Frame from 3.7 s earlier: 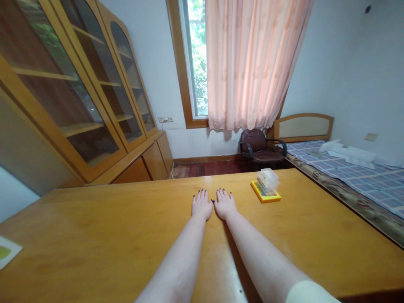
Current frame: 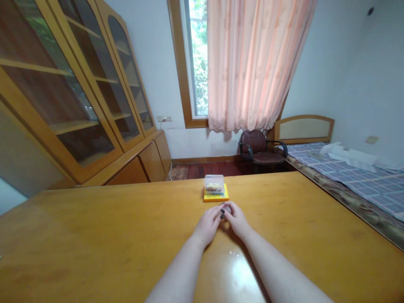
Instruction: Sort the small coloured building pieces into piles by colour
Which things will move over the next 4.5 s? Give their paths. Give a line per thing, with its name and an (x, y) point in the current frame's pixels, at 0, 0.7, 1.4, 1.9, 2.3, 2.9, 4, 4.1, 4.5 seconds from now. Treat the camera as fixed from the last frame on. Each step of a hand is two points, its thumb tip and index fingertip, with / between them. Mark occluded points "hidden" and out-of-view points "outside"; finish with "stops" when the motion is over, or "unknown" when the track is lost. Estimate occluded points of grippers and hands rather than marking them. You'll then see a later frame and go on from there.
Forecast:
small clear plastic case with white label: (221, 210) (223, 211) (220, 208) (218, 203) (219, 204) (219, 205) (178, 202) stops
clear plastic case for pale pieces: (214, 181) (214, 181) (214, 181) (214, 181) (214, 181) (214, 181) (216, 180) (216, 180) (219, 200)
bunch of pale building pieces: (215, 186) (215, 186) (215, 186) (215, 186) (215, 186) (215, 186) hidden hidden (220, 207)
left hand: (221, 216)/(226, 205) (221, 213)/(224, 208) (216, 217)/(219, 200) (208, 214)/(216, 202) (209, 212)/(216, 201) (215, 205)/(214, 198) (217, 188)/(216, 171) (215, 188)/(216, 172) (217, 209)/(219, 196)
right hand: (222, 209)/(222, 205) (225, 203)/(226, 214) (225, 210)/(220, 200) (228, 208)/(221, 199) (228, 207)/(222, 201) (222, 205)/(218, 205) (231, 200)/(229, 198) (232, 199)/(230, 197) (224, 210)/(223, 195)

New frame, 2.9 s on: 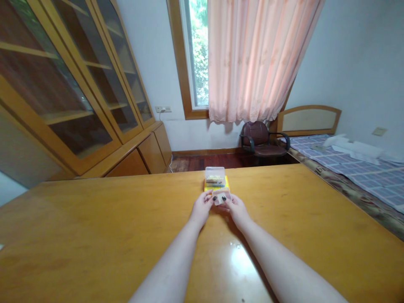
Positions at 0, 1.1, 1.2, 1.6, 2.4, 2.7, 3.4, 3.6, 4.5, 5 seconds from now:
small clear plastic case with white label: (220, 198) (176, 195) stops
clear plastic case for pale pieces: (215, 173) (216, 172) (216, 172) (220, 192) (220, 204) (220, 204) (219, 197) (219, 198) (219, 192) (220, 198)
bunch of pale building pieces: (215, 178) hidden hidden (220, 199) (217, 208) (217, 209) (218, 199) (217, 202) stops
left hand: (216, 197)/(214, 190) (217, 180)/(216, 163) (216, 180)/(217, 164) (218, 201)/(220, 188) (213, 201)/(219, 200) (214, 201)/(218, 202) (210, 205)/(214, 190) (211, 205)/(214, 190) (205, 203)/(213, 192) (215, 205)/(219, 194)
right hand: (223, 197)/(219, 197) (232, 192)/(230, 190) (232, 191)/(231, 189) (225, 202)/(224, 187) (219, 199)/(221, 199) (218, 199)/(221, 200) (224, 202)/(224, 188) (221, 205)/(222, 187) (227, 198)/(224, 190) (225, 200)/(219, 192)

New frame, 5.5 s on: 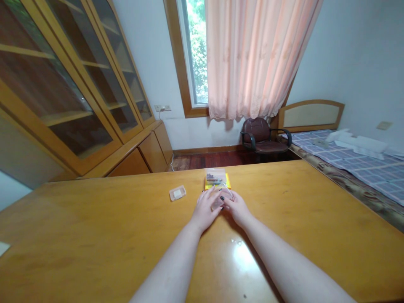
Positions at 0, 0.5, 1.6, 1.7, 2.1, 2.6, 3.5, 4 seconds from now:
clear plastic case for pale pieces: (219, 199) (190, 192) stops
clear plastic case for dark pieces: (215, 175) (215, 175) (218, 175) (217, 176) (221, 196) (224, 198) (222, 194) (222, 190)
bunch of dark building pieces: (211, 177) (211, 177) hidden hidden (218, 199) (223, 200) (222, 198) (223, 195)
left hand: (220, 207)/(221, 192) (195, 197)/(192, 189) (216, 181)/(216, 169) (216, 182)/(217, 170) (219, 201)/(221, 191) (220, 199)/(225, 195) (218, 200)/(219, 188) (212, 198)/(217, 185)
right hand: (222, 198)/(221, 191) (228, 193)/(228, 186) (232, 191)/(231, 185) (232, 190)/(231, 185) (224, 197)/(225, 188) (224, 194)/(226, 195) (224, 197)/(226, 185) (228, 197)/(228, 183)

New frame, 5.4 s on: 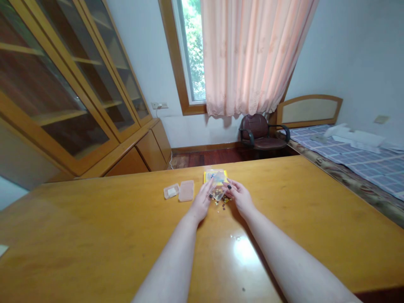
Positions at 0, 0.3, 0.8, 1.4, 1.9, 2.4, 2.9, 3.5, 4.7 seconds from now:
clear plastic case for dark pieces: (218, 190) (221, 192) (201, 178) (185, 187) stops
clear plastic case for blue pieces: (215, 176) (215, 176) (215, 176) (215, 176) (215, 176) (216, 183) (217, 186) (218, 188) (219, 191)
bunch of blue building pieces: (216, 178) (216, 178) (216, 178) (216, 178) (216, 178) (216, 187) (216, 189) (215, 192) (218, 193)
left hand: (213, 194)/(213, 179) (221, 200)/(221, 184) (205, 190)/(204, 180) (211, 192)/(207, 178) (215, 194)/(212, 179) (213, 192)/(208, 179) (215, 193)/(212, 176) (216, 192)/(217, 183) (214, 190)/(219, 188)
right hand: (227, 186)/(227, 181) (222, 193)/(220, 187) (225, 190)/(222, 185) (225, 190)/(229, 178) (222, 186)/(227, 174) (222, 189)/(226, 175) (222, 187)/(219, 177) (220, 188)/(223, 176) (217, 185)/(221, 186)

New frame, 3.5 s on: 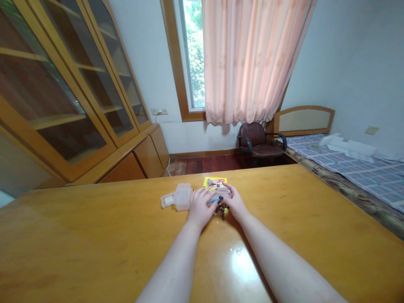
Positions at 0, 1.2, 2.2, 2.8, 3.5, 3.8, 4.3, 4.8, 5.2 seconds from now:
clear plastic case for blue pieces: (218, 197) (219, 200) (220, 198) (218, 194) (218, 190) (217, 190) (218, 195) (218, 194) (181, 186)
left hand: (216, 200)/(217, 191) (214, 198)/(218, 195) (212, 200)/(215, 188) (210, 203)/(212, 184) (211, 205)/(209, 184) (210, 205)/(209, 184) (221, 208)/(213, 184) (218, 205)/(219, 190) (186, 192)/(180, 184)
right hand: (220, 196)/(223, 184) (217, 193)/(220, 193) (223, 196)/(224, 183) (224, 195)/(222, 184) (226, 196)/(219, 186) (225, 197)/(218, 187) (226, 191)/(221, 183) (223, 191)/(224, 182) (228, 188)/(229, 181)

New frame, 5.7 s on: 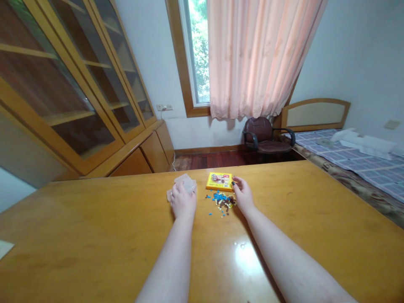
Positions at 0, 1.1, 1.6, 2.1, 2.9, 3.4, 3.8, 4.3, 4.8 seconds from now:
bunch of green building pieces: hidden hidden hidden hidden hidden hidden hidden (225, 194) (216, 183)
right hand: (233, 184)/(233, 179) (233, 184)/(233, 178) (230, 186)/(229, 180) (192, 188)/(193, 181) (198, 186)/(201, 177) (225, 191)/(222, 176) (227, 195)/(227, 176) (227, 194)/(225, 178) (232, 188)/(227, 181)

